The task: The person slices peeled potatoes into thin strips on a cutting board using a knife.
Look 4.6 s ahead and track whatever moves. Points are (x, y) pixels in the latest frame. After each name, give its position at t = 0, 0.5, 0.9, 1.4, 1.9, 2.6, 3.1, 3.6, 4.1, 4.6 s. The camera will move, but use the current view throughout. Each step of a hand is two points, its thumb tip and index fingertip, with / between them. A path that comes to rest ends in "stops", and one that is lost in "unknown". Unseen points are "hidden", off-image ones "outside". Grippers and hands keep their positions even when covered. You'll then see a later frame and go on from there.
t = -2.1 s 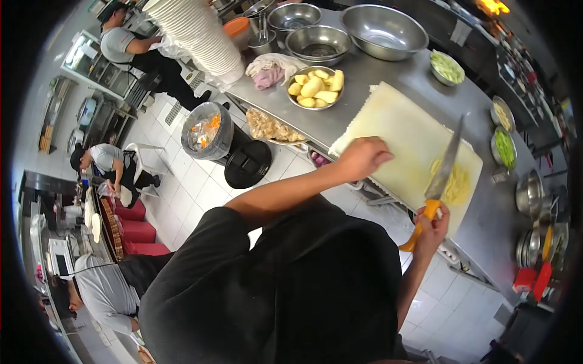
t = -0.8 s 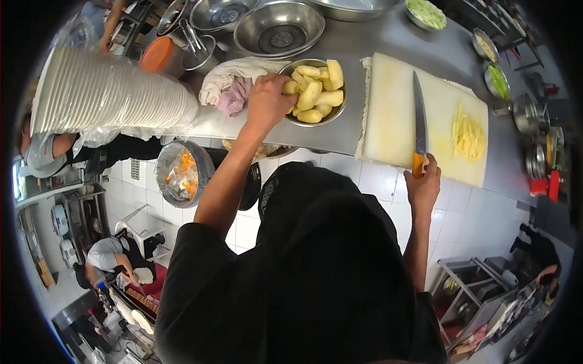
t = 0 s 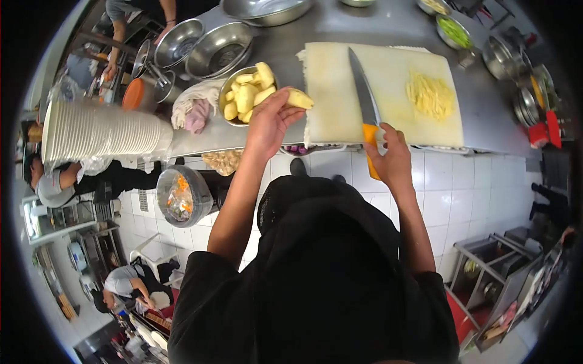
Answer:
chef's knife with orange handle: (368, 114) (369, 113) (370, 113) (370, 113) (382, 127) (375, 145) (372, 148) (369, 142) (368, 135) (369, 143)
peeled potato: (297, 98) (344, 102) (351, 104) (352, 109) (345, 108) stops
left hand: (282, 92)/(294, 89) (345, 120)/(350, 105) (345, 118)/(347, 100) (354, 117)/(361, 105) (346, 114)/(350, 105) (345, 110)/(347, 102) stops
right hand: (368, 146)/(382, 125) (374, 151)/(387, 133) (367, 149)/(380, 128) (364, 149)/(380, 125) (378, 149)/(388, 133) (374, 169)/(383, 161) (376, 174)/(383, 172) (368, 168)/(377, 158) (367, 157)/(375, 150) (371, 173)/(379, 169)

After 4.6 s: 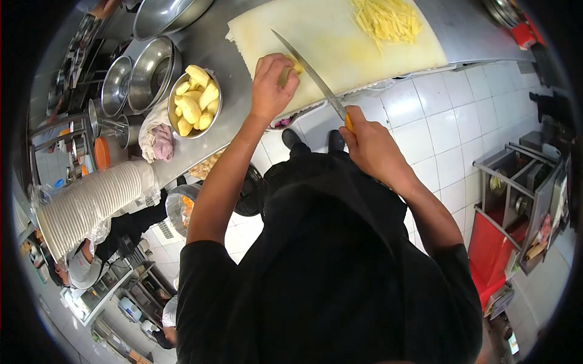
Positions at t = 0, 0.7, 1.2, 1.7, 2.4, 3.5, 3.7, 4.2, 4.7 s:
chef's knife with orange handle: (331, 98) (315, 80) (324, 88) (314, 78) (318, 78) (309, 72) (303, 65) (312, 71) (308, 70)
right hand: (346, 131)/(354, 123) (323, 102)/(330, 93) (335, 116)/(341, 102) (322, 102)/(330, 93) (326, 103)/(336, 97) (316, 94)/(325, 86) (308, 84)/(317, 77) (320, 94)/(329, 84) (314, 91)/(324, 83)

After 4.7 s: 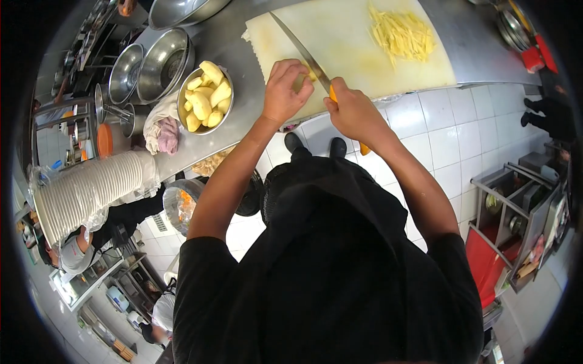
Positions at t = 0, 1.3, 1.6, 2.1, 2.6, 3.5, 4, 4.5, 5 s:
chef's knife with orange handle: (322, 78) (322, 77) (320, 75) (314, 70) (321, 74) (316, 73) stops
right hand: (327, 100)/(337, 93) (326, 99)/(338, 91) (323, 96)/(335, 88) (318, 89)/(325, 82) (325, 95)/(336, 88) (318, 94)/(328, 87) (325, 97)/(337, 90) (325, 96)/(336, 90) (318, 94)/(328, 87)

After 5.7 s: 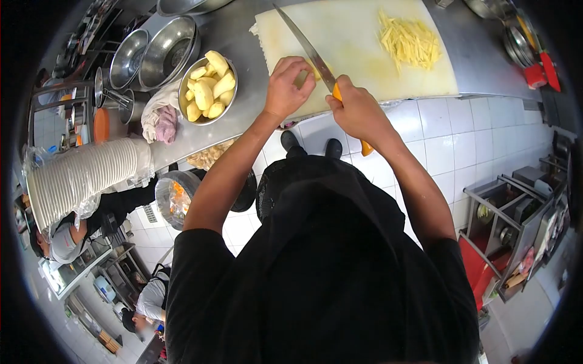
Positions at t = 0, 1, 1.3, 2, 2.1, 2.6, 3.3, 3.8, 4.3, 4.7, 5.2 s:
chef's knife with orange handle: (325, 75) (322, 75) (323, 75) (347, 114) (348, 113) (350, 111) (344, 99) (340, 96) (334, 89) (323, 75) (328, 72)
right hand: (330, 97)/(343, 91) (325, 96)/(335, 90) (325, 96)/(335, 89) (356, 146)/(366, 139) (358, 147)/(369, 140) (360, 148)/(372, 142) (354, 135)/(366, 130) (352, 131)/(364, 126) (342, 120)/(353, 113) (328, 99)/(339, 93) (332, 96)/(344, 91)

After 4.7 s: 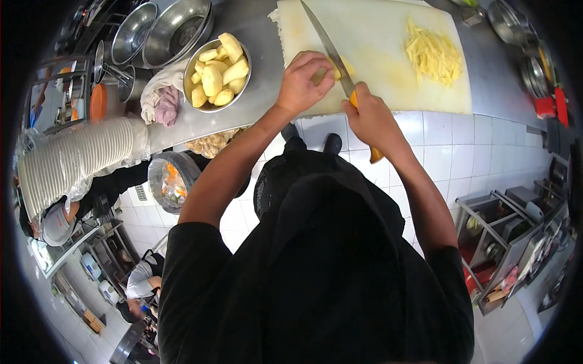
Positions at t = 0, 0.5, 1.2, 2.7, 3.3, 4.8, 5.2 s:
chef's knife with orange handle: (343, 76) (349, 75) (359, 101) (344, 83) (361, 87) (342, 74) (341, 74)
right hand: (345, 102)/(357, 97) (350, 100)/(363, 96) (366, 137)/(378, 132) (347, 107)/(358, 103) (364, 119)/(377, 115) (343, 98)/(354, 92) (343, 96)/(354, 90)

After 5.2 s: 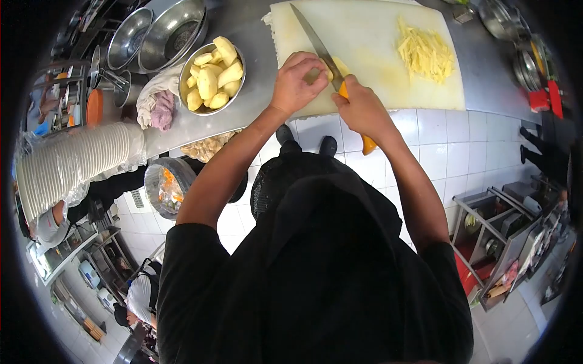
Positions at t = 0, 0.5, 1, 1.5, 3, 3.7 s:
chef's knife with orange handle: (334, 75) (346, 75) (341, 78) (338, 75) (328, 69) (331, 72)
right hand: (337, 96)/(348, 90) (347, 101)/(360, 98) (344, 105)/(358, 101) (340, 100)/(353, 95) (331, 94)/(340, 86) (333, 96)/(343, 89)

